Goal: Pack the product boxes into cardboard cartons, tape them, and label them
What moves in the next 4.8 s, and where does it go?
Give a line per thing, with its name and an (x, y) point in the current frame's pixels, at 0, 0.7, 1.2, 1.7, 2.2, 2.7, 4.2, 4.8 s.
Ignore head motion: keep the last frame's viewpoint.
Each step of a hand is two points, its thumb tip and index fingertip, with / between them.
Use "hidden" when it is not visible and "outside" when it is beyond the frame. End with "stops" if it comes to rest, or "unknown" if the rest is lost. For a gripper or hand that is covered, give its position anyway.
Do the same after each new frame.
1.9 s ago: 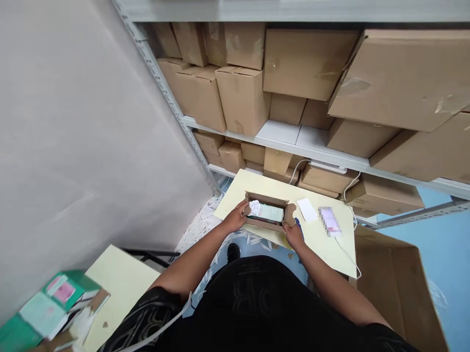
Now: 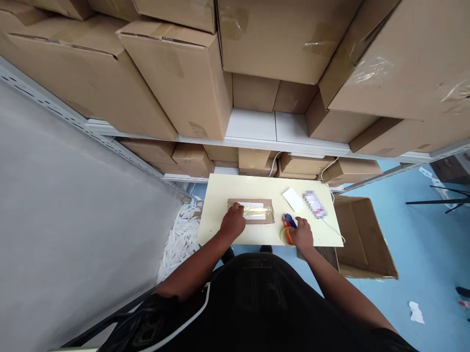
small cardboard carton: (251, 211) (248, 215) (246, 215) (243, 216) (244, 213) (250, 211) (252, 208) (253, 213)
orange and blue tape dispenser: (289, 229) (264, 202) (253, 206) (253, 210) (250, 209) (252, 205) (284, 216) (283, 219)
left hand: (242, 217)/(246, 209) (244, 201)/(250, 205) (241, 205)/(243, 207) (217, 211)/(219, 215) (227, 217)/(229, 201) (245, 223)/(237, 202) (239, 221)/(232, 207) (234, 207)/(232, 209)
right hand: (290, 227)/(291, 219) (272, 211)/(270, 202) (261, 213)/(258, 205) (264, 215)/(259, 208) (261, 213)/(257, 205) (269, 208)/(260, 199) (277, 223)/(276, 210) (287, 218)/(289, 212)

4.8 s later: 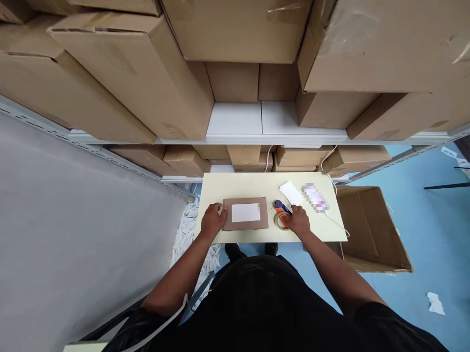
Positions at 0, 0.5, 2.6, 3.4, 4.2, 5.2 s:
orange and blue tape dispenser: (282, 215) (288, 221) (269, 254) (270, 247) (274, 250) (285, 216)
left hand: (226, 208)/(225, 209) (276, 207)/(274, 217) (251, 241)/(245, 216) (254, 229)/(245, 209) (254, 236)/(250, 212) (251, 235)/(253, 212)
right hand: (284, 215)/(287, 208) (294, 223)/(291, 212) (277, 257)/(274, 245) (277, 250)/(275, 240) (279, 252)/(277, 241) (290, 215)/(286, 206)

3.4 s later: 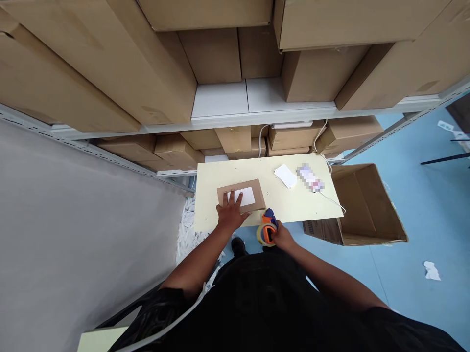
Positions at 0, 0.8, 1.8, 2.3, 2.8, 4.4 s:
small cardboard carton: (241, 197) (243, 195) (240, 200) (239, 198) (239, 195) (232, 180)
orange and blue tape dispenser: (267, 228) (272, 231) (280, 197) (278, 228) (279, 206) (271, 216)
right hand: (275, 230)/(273, 222) (277, 232)/(274, 223) (286, 196)/(282, 188) (280, 220)/(273, 216) (284, 207)/(287, 205) (255, 187)/(257, 177)

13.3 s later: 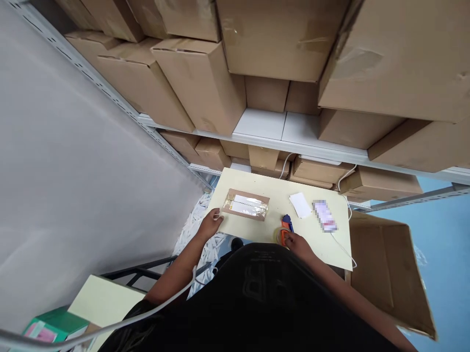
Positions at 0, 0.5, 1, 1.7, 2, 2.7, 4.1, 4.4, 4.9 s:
white adhesive label: (300, 204) (300, 204) (300, 204) (298, 204) (297, 204) (300, 200) (309, 202) (288, 202) (261, 211)
left hand: (222, 216)/(221, 210) (224, 208)/(227, 201) (278, 207)/(280, 207) (294, 196)/(292, 194) (293, 196)/(291, 195) (307, 213)/(306, 212) (301, 190)/(296, 193) (274, 198)/(272, 202) (236, 206)/(236, 209)
right hand: (286, 239)/(284, 241) (269, 230)/(270, 224) (293, 243)/(291, 242) (309, 237)/(304, 235) (307, 234)/(303, 232) (308, 207)/(304, 214) (320, 207)/(316, 212) (298, 207)/(295, 210) (269, 217)/(268, 220)

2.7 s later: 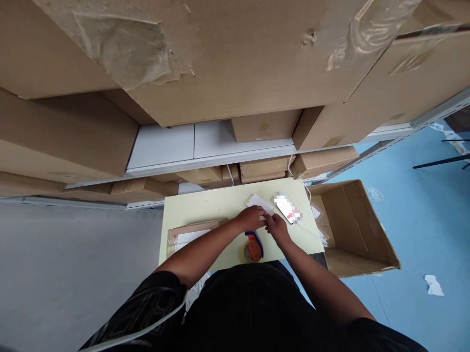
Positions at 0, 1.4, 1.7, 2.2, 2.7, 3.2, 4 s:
white adhesive label: (259, 206) (258, 219) (229, 236) (196, 268) (160, 295) (169, 280) (177, 269)
left hand: (266, 223)/(266, 220) (235, 221)/(235, 222) (196, 256)/(203, 255) (145, 296)/(155, 290) (133, 315)/(144, 310) (160, 305)/(168, 305) (113, 301)/(111, 307)
right hand: (266, 214)/(266, 221) (269, 223)/(269, 226) (239, 241)/(242, 241) (204, 278)/(211, 271) (181, 293)/(189, 274) (167, 298)/(172, 301) (169, 284)/(179, 280)

